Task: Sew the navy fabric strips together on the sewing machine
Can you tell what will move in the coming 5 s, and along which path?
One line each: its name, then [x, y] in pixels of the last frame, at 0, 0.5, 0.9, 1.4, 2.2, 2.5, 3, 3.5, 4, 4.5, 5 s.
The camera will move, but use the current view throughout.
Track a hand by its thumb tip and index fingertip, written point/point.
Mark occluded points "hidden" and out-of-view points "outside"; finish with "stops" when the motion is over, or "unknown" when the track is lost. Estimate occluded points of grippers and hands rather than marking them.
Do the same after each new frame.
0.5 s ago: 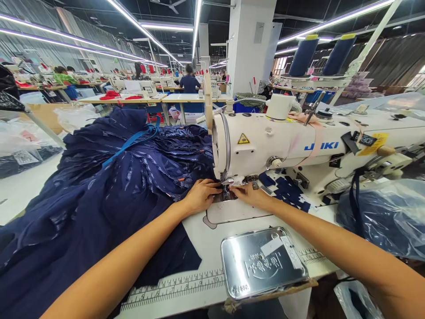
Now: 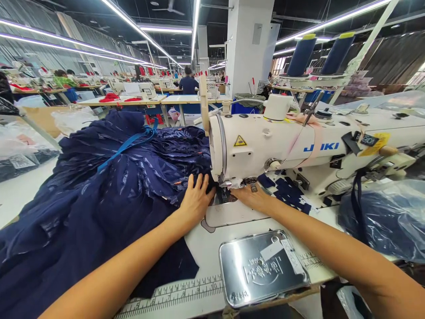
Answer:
navy fabric garment piece: [207, 185] [209, 184] [208, 182] [211, 187] [194, 177] [197, 169] hidden hidden hidden hidden hidden
navy fabric garment piece: [174, 257] [174, 257] [174, 257] [174, 257] [161, 251] [193, 243] [206, 230] [205, 215] [198, 215] stops
small navy fabric strip: hidden hidden hidden hidden hidden hidden hidden hidden [243, 206] [234, 201] [232, 206]
left hand: [207, 195]/[215, 188] [208, 191]/[218, 188] [209, 189]/[220, 187] [213, 187]/[219, 187] [174, 215]/[174, 221] [198, 225]/[191, 229] [196, 219]/[210, 219] [227, 216]/[225, 227] [218, 218]/[226, 219] [221, 224]/[232, 214] [222, 226]/[231, 220]
right hand: [234, 189]/[230, 192] [233, 192]/[232, 194] [232, 191]/[230, 193] [233, 192]/[232, 194] [187, 186]/[186, 175] [187, 170]/[188, 165] [263, 189]/[265, 192] [274, 173]/[269, 171] [244, 203]/[236, 201] [239, 202]/[239, 202] [233, 200]/[233, 203]

